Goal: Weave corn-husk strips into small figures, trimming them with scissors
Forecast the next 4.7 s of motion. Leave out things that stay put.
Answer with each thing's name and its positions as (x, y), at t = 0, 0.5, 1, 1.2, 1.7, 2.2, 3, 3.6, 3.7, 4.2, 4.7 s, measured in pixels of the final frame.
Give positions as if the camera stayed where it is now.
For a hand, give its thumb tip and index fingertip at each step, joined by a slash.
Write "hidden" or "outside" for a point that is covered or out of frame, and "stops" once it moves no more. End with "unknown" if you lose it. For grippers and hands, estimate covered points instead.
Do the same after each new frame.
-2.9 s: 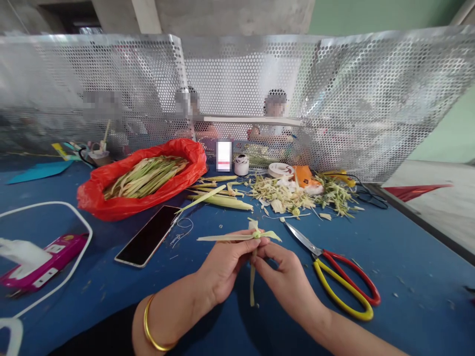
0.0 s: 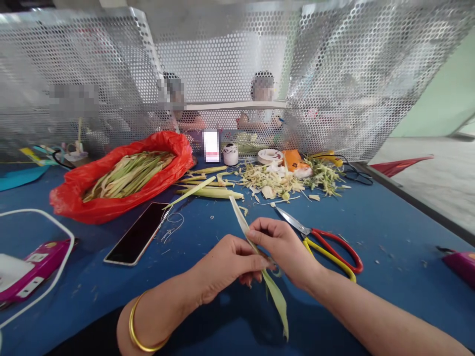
pale green woven corn-husk figure: (260, 262) (256, 251) (251, 211) (253, 213) (248, 221) (245, 226) (248, 232) (254, 241) (255, 242) (255, 241) (251, 236)
left hand: (275, 260)/(268, 276) (263, 240)/(263, 250) (261, 215)/(260, 211) (265, 215)/(264, 213) (254, 222)/(257, 220) (248, 229)/(255, 224) (254, 235)/(257, 239) (260, 242)/(264, 253) (262, 243)/(265, 255) (259, 234)/(262, 250) (256, 228)/(253, 238)
right hand: (245, 229)/(254, 242) (257, 227)/(263, 238) (252, 232)/(251, 238) (248, 228)/(248, 237) (248, 240)/(256, 253) (257, 231)/(257, 225) (255, 230)/(256, 237) (253, 226)/(259, 239) (254, 225)/(260, 238) (257, 216)/(257, 233) (256, 238)/(262, 251)

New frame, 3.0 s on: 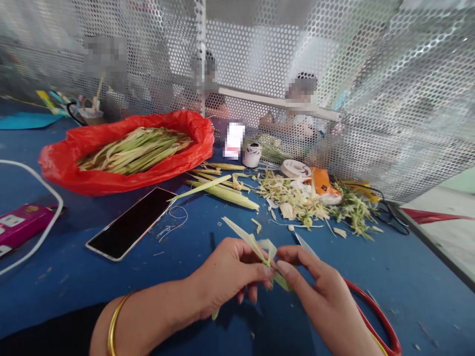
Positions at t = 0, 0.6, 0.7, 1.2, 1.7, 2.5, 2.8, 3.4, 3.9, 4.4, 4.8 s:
pale green woven corn-husk figure: (266, 262) (274, 278) (276, 281) (275, 278) (269, 269) (268, 269) (267, 269) (281, 301) (266, 257) (266, 254) (273, 268)
left hand: (277, 272)/(277, 275) (283, 284)/(284, 298) (285, 287)/(285, 303) (283, 272)/(281, 293) (280, 263)/(271, 272) (277, 267)/(270, 268) (277, 266)/(271, 272) (291, 312)/(285, 329) (272, 242)/(275, 263) (272, 250)/(265, 244) (282, 273)/(272, 262)
right hand: (276, 263)/(274, 270) (277, 258)/(281, 278) (278, 258)/(282, 276) (284, 246)/(278, 266) (275, 273)/(280, 293) (270, 274)/(281, 303) (273, 272)/(282, 301) (269, 274)/(277, 285) (288, 255)/(280, 247) (282, 269)/(272, 274) (282, 265)/(276, 275)

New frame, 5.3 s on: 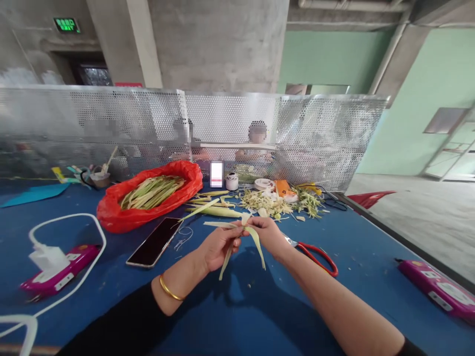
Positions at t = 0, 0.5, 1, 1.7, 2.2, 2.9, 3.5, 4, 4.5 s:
left hand: (247, 228)/(245, 226) (243, 224)/(243, 223) (244, 228)/(241, 226) (250, 233)/(249, 233) (243, 222)/(245, 229) (243, 224)/(246, 224) (251, 241)/(255, 222) (255, 244)/(255, 219) (232, 213)/(247, 216)
right hand: (243, 225)/(244, 233) (253, 216)/(247, 223) (245, 231)/(243, 239) (247, 224)/(246, 234) (246, 222)/(245, 235) (247, 229)/(247, 236) (248, 224)/(249, 232) (246, 225)/(255, 239) (247, 226)/(250, 236)

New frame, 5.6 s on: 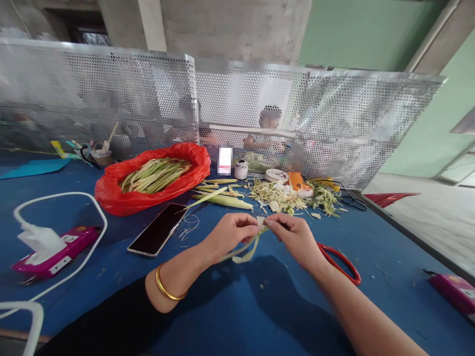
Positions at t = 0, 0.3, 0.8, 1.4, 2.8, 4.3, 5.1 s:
pale green woven corn-husk figure: (259, 228) (258, 229) (254, 226) (260, 232) (261, 250) (261, 222) (265, 230)
left hand: (261, 229)/(260, 232) (260, 230)/(259, 232) (254, 225)/(254, 223) (266, 229)/(260, 230) (272, 247)/(264, 258) (265, 222)/(267, 229) (245, 217)/(250, 209)
right hand: (265, 221)/(263, 228) (265, 221)/(262, 226) (257, 228)/(264, 232) (257, 237)/(261, 246) (263, 224)/(268, 210) (267, 215)/(262, 228) (275, 215)/(278, 226)

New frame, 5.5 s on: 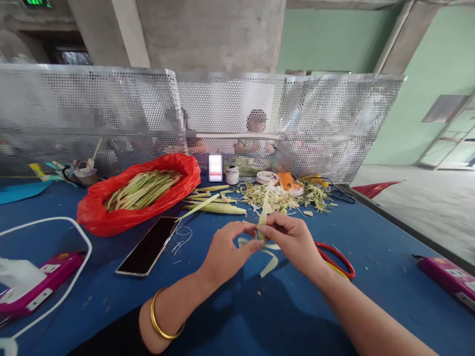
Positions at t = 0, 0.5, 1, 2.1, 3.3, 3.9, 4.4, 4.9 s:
pale green woven corn-husk figure: (260, 235) (255, 239) (248, 245) (241, 232) (250, 233) (247, 234) (247, 234) (242, 234)
left hand: (260, 239)/(260, 233) (264, 245)/(264, 258) (253, 230)/(257, 240) (247, 224)/(252, 226) (247, 225)/(252, 228) stops
right hand: (261, 225)/(267, 235) (255, 233)/(259, 241) (256, 250)/(249, 253) (238, 266)/(232, 268) (255, 227)/(257, 237) (254, 227)/(257, 238) (252, 232)/(252, 241) (254, 229)/(255, 238)

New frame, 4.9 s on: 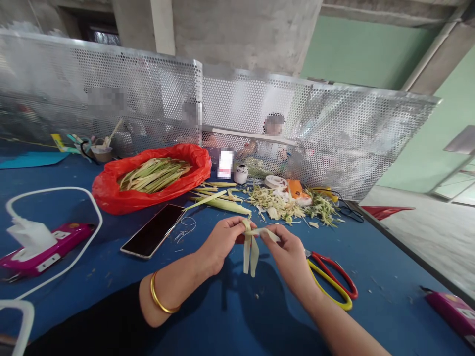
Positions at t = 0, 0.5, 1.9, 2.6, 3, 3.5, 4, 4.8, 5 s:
left hand: (257, 224)/(257, 230) (253, 223)/(255, 229) (267, 230)/(262, 235) (258, 234)/(253, 236) (260, 241)/(263, 236) (267, 243)/(259, 237) (267, 242)/(257, 237) (262, 237)/(255, 232) (262, 238)/(254, 233)
right hand: (261, 230)/(261, 239) (261, 233)/(259, 237) (263, 231)/(263, 237) (259, 232)/(264, 243) (260, 233)/(264, 243) (261, 232)/(263, 244) (259, 234)/(261, 240) (274, 237)/(267, 232) (271, 241)/(267, 237)

